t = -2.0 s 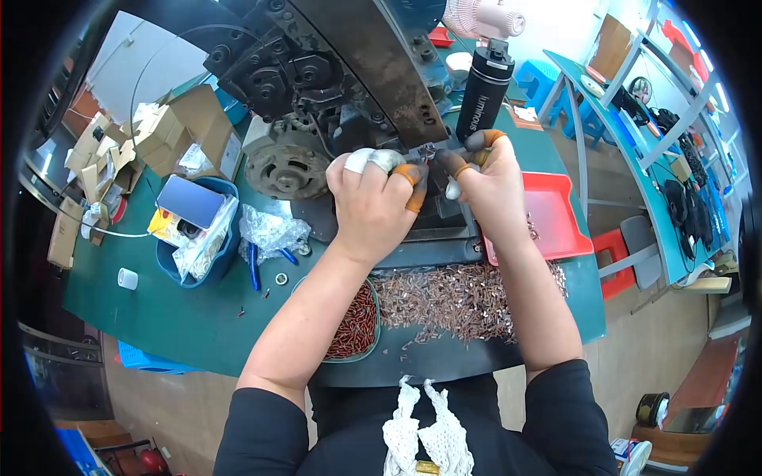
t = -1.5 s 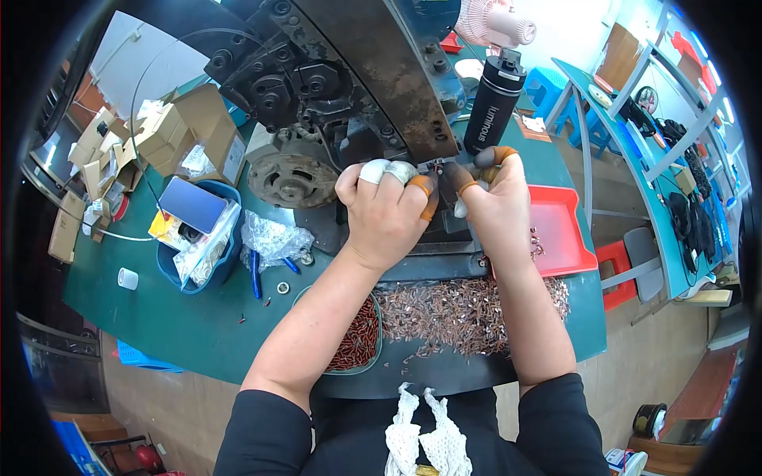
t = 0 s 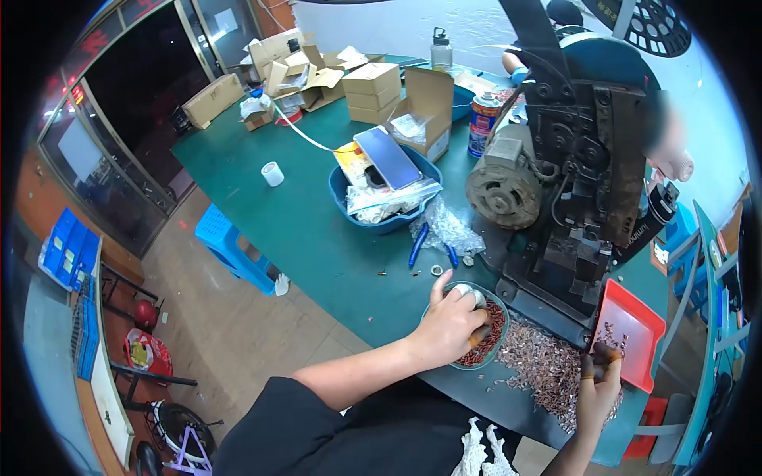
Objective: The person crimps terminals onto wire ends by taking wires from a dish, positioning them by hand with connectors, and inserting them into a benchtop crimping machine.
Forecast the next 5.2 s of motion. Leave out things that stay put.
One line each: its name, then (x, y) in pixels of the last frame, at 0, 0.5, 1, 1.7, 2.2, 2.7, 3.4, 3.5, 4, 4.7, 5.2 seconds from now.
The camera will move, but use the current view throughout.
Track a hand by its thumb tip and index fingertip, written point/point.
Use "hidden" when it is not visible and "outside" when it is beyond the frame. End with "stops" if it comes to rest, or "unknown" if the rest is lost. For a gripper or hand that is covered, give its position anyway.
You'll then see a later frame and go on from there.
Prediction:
small red sleeved wire: hidden (528, 349) (534, 367) (513, 361) (531, 340) (603, 261) (606, 251) (607, 251) (607, 249) hidden hidden
left hand: (482, 333)/(485, 322) (519, 358)/(525, 342) (523, 371)/(528, 354) (508, 364)/(509, 354) (523, 343)/(524, 336) (590, 269)/(595, 258) (588, 265)/(592, 259) (588, 261)/(591, 260) (589, 260)/(596, 257) (589, 263)/(589, 257) (483, 335)/(489, 312)
right hand: (587, 355)/(598, 346) (530, 353)/(520, 358) (541, 381)/(536, 379) (517, 421)/(529, 406) (548, 396)/(554, 396) (616, 255)/(616, 253) (615, 255)/(616, 253) (614, 257)/(616, 255) (611, 257)/(614, 253) (610, 256)/(608, 251) (600, 369)/(608, 362)

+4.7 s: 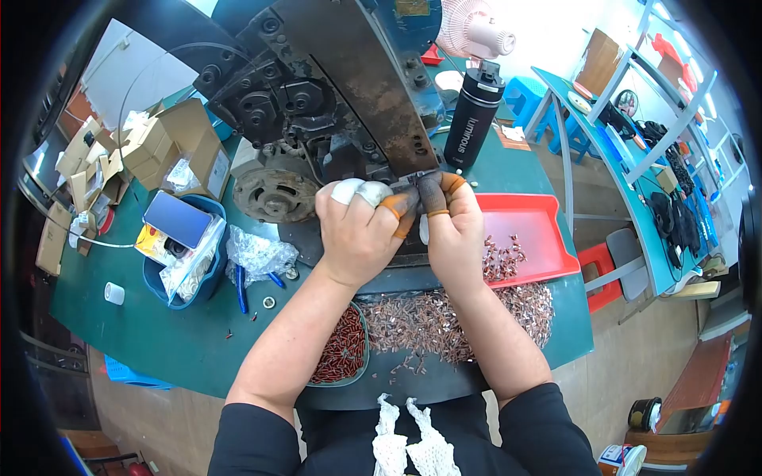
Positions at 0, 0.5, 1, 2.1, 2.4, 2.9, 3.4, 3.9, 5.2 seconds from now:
small red sleeved wire: hidden hidden hidden (395, 347) (412, 357) (392, 353) (390, 354) (388, 351) (400, 279)
small copper terminal: hidden hidden hidden hidden hidden (419, 371) (421, 376) (427, 381) (426, 262)
left hand: (404, 210)/(395, 207) (343, 342)/(332, 319) (333, 340)/(329, 332) (389, 359)/(387, 345) (406, 367)/(402, 353) (393, 362)/(384, 353) (387, 363)/(381, 352) (386, 362)/(380, 352) (395, 294)/(391, 282)
right hand: (424, 188)/(422, 183) (500, 293)/(505, 280) (432, 338)/(435, 324) (398, 354)/(400, 347) (420, 362)/(424, 355) (439, 386)/(434, 378) (438, 402)/(435, 382) (439, 406)/(438, 387) (438, 269)/(437, 266)

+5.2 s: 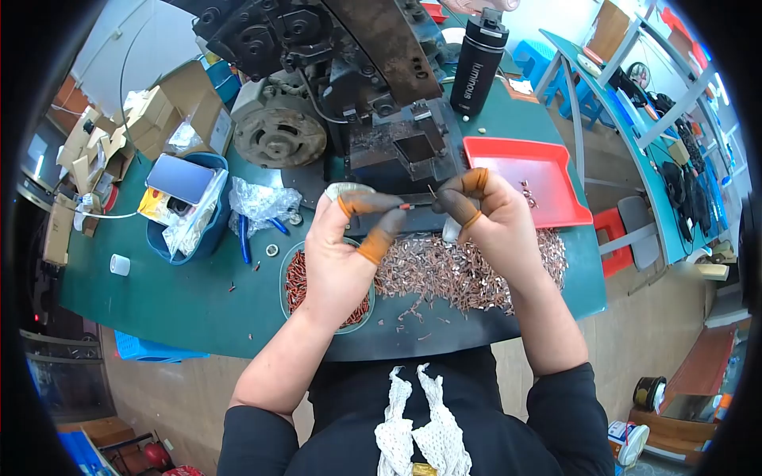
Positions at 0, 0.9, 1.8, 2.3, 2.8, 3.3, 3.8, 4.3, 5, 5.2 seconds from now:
small red sleeved wire: (405, 207) hidden hidden hidden (402, 141) (419, 119) hidden hidden hidden hidden
small copper terminal: (432, 192) hidden hidden hidden (432, 121) (426, 114) (424, 116) (422, 114) hidden hidden
left hand: (399, 224)/(395, 209) (374, 210)/(362, 201) (380, 215)/(363, 211) (372, 206)/(359, 199) (391, 156)/(387, 144) (406, 138)/(405, 130) (409, 138)/(407, 130) (410, 138)/(408, 129) (331, 276)/(318, 256) (344, 272)/(333, 260)
right hand: (445, 197)/(444, 195) (415, 206)/(403, 200) (432, 197)/(413, 186) (431, 198)/(420, 190) (444, 124)/(442, 128) (437, 111)/(435, 112) (436, 117)/(435, 118) (435, 117)/(434, 118) (513, 203)/(517, 200) (481, 232)/(483, 224)

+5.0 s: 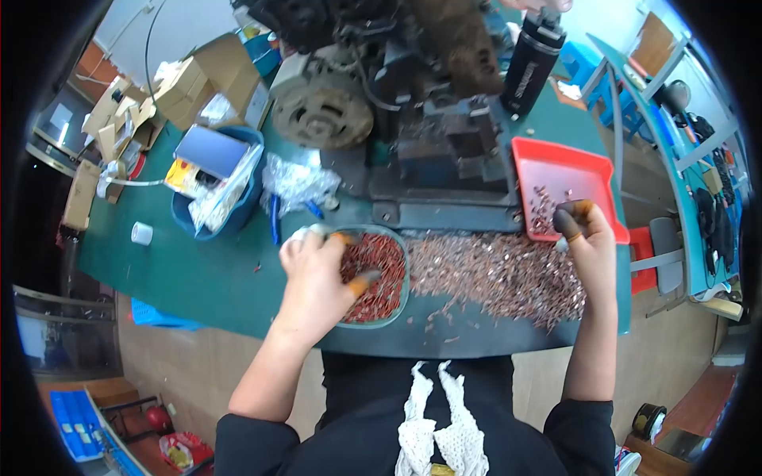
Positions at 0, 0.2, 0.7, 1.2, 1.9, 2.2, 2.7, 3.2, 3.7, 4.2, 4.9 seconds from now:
small red sleeved wire: hidden hidden (371, 255) (383, 264) (395, 284) (413, 289) (461, 180) (476, 114) (477, 110) (478, 110) hidden
small copper terminal: hidden hidden hidden hidden (472, 322) (483, 274) (498, 155) (478, 107) (482, 105) (482, 104) hidden
left hand: (365, 269)/(354, 246) (379, 265)/(369, 252) (362, 267)/(359, 260) (367, 279)/(363, 256) (393, 296)/(380, 281) (409, 298)/(400, 287) (445, 192)/(443, 179) (461, 137)/(460, 125) (465, 132)/(467, 121) (462, 135)/(468, 122) (451, 200)/(454, 174)
right hand: (558, 214)/(562, 212) (524, 242)/(527, 233) (417, 277)/(413, 260) (389, 267)/(386, 258) (484, 345)/(487, 327) (481, 365)/(484, 347) (511, 174)/(521, 165) (493, 125)/(504, 117) (494, 122)/(504, 118) (495, 121)/(503, 117) (516, 176)/(524, 165)

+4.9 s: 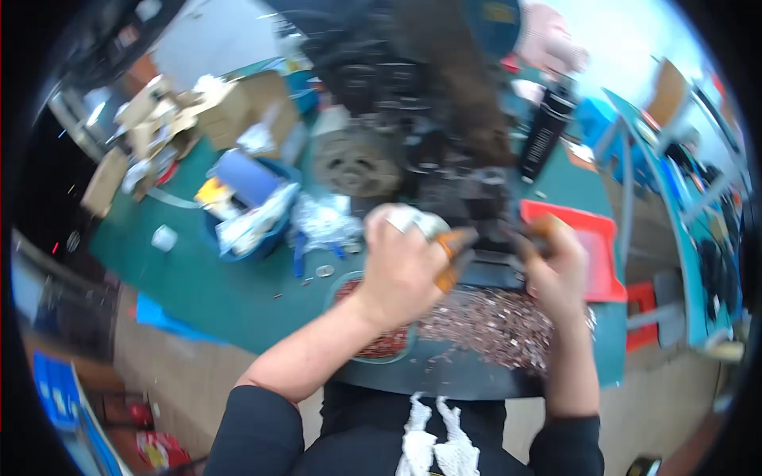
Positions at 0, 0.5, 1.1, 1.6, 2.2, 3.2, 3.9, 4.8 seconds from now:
small red sleeved wire: hidden hidden hidden hidden hidden (380, 325) (401, 319) (490, 194)
small copper terminal: hidden hidden hidden hidden hidden hidden (448, 383) (494, 181)
left hand: (460, 258)/(465, 236) (380, 312)/(373, 303) (396, 335)/(397, 330) (406, 357)/(399, 340) (476, 445)/(495, 427) (368, 333)/(374, 320) (398, 332)/(392, 314) (478, 209)/(473, 201)
right hand: (519, 240)/(526, 231) (509, 286)/(508, 278) (423, 318)/(415, 310) (458, 323)/(446, 317) (540, 316)/(472, 288) (445, 404)/(447, 391) (456, 408)/(456, 392) (506, 184)/(508, 175)

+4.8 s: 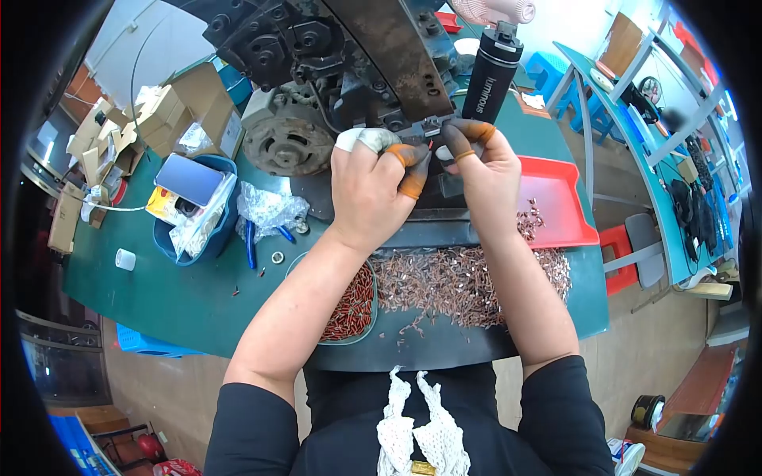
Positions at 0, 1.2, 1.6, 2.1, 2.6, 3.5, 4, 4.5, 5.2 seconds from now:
small red sleeved wire: (430, 145) (430, 130) hidden hidden hidden hidden hidden hidden hidden
small red sleeved wire: hidden hidden hidden hidden hidden (376, 307) (408, 313) (396, 310) (427, 141)
left hand: (420, 164)/(412, 155) (423, 149)/(418, 141) (414, 154)/(412, 143) (348, 302)/(344, 282) (329, 291)/(323, 287) (366, 315)/(365, 300) (408, 322)/(395, 308) (394, 322)/(386, 307) (418, 162)/(409, 156)
right hand: (447, 133)/(449, 124) (441, 138)/(445, 132) (432, 139)/(436, 131) (523, 226)/(529, 209) (382, 308)/(384, 286) (381, 308)/(379, 310) (442, 295)/(436, 294) (473, 372)/(475, 351) (448, 137)/(451, 128)

